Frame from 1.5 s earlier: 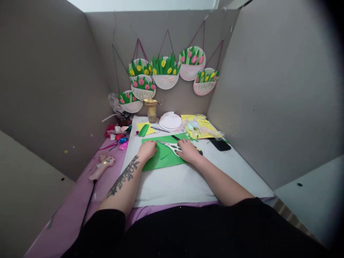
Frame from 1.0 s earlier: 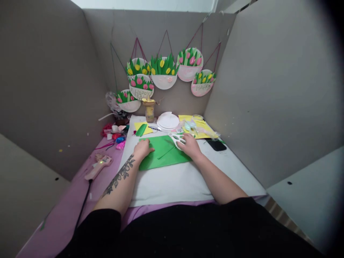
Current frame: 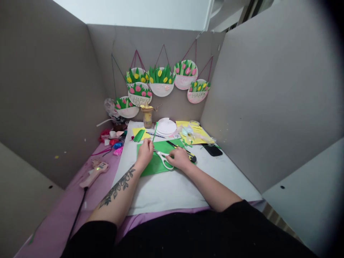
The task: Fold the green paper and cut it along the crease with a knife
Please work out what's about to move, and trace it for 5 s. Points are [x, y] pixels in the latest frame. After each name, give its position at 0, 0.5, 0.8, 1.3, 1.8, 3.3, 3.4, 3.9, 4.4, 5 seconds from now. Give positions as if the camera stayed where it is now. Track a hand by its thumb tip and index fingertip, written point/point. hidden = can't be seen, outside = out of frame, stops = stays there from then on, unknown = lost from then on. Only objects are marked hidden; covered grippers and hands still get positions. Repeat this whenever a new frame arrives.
white-handled scissors: [164, 158] [168, 160] [168, 160] [163, 157] [173, 148] [182, 149] stops
small green paper piece: [153, 148] [153, 148] [153, 148] [150, 150] [153, 147] [160, 153] stops
thin green paper strip: [155, 133] [167, 141] [174, 144] [190, 149] hidden hidden hidden hidden hidden hidden
left hand: [151, 142]/[152, 143] [160, 150]/[161, 152] [163, 152]/[163, 153] [149, 155]/[143, 150] [142, 149]/[141, 150] [157, 154]/[156, 157] [156, 154]/[155, 157] [149, 156]/[149, 158] [154, 154]/[153, 156] [153, 153]/[152, 155]
right hand: [167, 156]/[170, 158] [180, 144]/[178, 140] [172, 145]/[172, 146] [164, 163]/[162, 154] [174, 155]/[174, 149] [167, 154]/[166, 156] [167, 154]/[166, 155] [167, 153]/[167, 154] [162, 154]/[163, 154] [162, 152]/[163, 153]

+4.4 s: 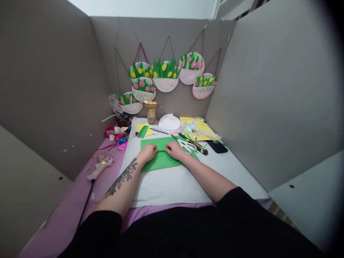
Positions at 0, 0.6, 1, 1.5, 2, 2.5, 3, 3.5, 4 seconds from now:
left hand: [157, 150]/[156, 151] [157, 149]/[155, 151] [154, 149]/[152, 150] [151, 150]/[154, 148] [158, 152]/[161, 152] [160, 152]/[160, 153] [147, 152]/[147, 155] [144, 146]/[151, 145] [150, 152]/[154, 153]
right hand: [165, 149]/[166, 150] [165, 148]/[167, 149] [168, 148]/[170, 145] [173, 146]/[171, 145] [172, 147]/[170, 146] [170, 152]/[164, 152] [178, 151]/[174, 152] [180, 146]/[173, 145] [172, 154]/[165, 150]

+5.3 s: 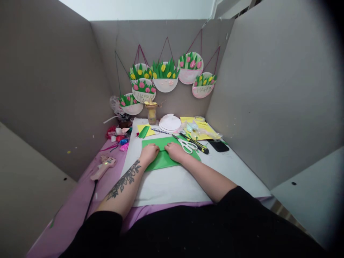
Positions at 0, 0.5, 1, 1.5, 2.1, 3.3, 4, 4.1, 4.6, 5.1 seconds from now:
left hand: [158, 150]/[159, 152] [155, 149]/[155, 151] [150, 150]/[148, 152] [150, 151]/[157, 151] [155, 152]/[159, 151] [157, 152]/[159, 153] [161, 151]/[160, 153] [161, 151]/[160, 154] [150, 154]/[151, 157] unknown
right hand: [167, 150]/[166, 150] [168, 148]/[168, 148] [170, 146]/[172, 147] [172, 146]/[171, 145] [166, 152]/[160, 150] [174, 150]/[172, 150] [164, 154]/[161, 151] [164, 153]/[161, 151] [171, 151]/[172, 152] [174, 146]/[174, 146]

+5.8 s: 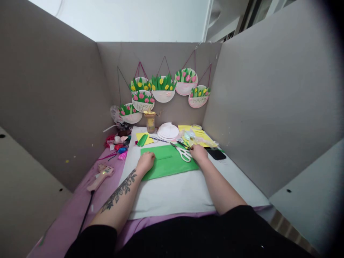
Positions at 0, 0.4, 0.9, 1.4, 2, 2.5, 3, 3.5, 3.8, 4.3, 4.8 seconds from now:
black and yellow utility knife: [191, 148] [191, 150] [191, 149] [190, 141] [182, 147] [178, 155] [182, 158] stops
left hand: [153, 158]/[154, 160] [152, 159]/[153, 160] [151, 159]/[153, 160] [151, 159]/[153, 160] [151, 159]/[153, 159] [152, 159]/[159, 159] stops
right hand: [191, 151]/[191, 150] [189, 153]/[191, 148] [191, 151]/[192, 148] [193, 142]/[192, 140] [181, 152]/[185, 146] [178, 159]/[177, 150] [188, 160]/[180, 154] [187, 160]/[181, 154] [189, 160]/[181, 154] [186, 160]/[180, 155] [185, 160]/[178, 155]

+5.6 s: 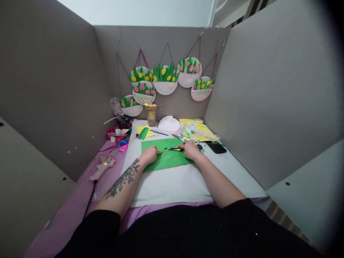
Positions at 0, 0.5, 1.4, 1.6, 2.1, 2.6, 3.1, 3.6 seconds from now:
right hand: [185, 150]/[178, 146] [184, 151]/[178, 148] [177, 152]/[175, 149] stops

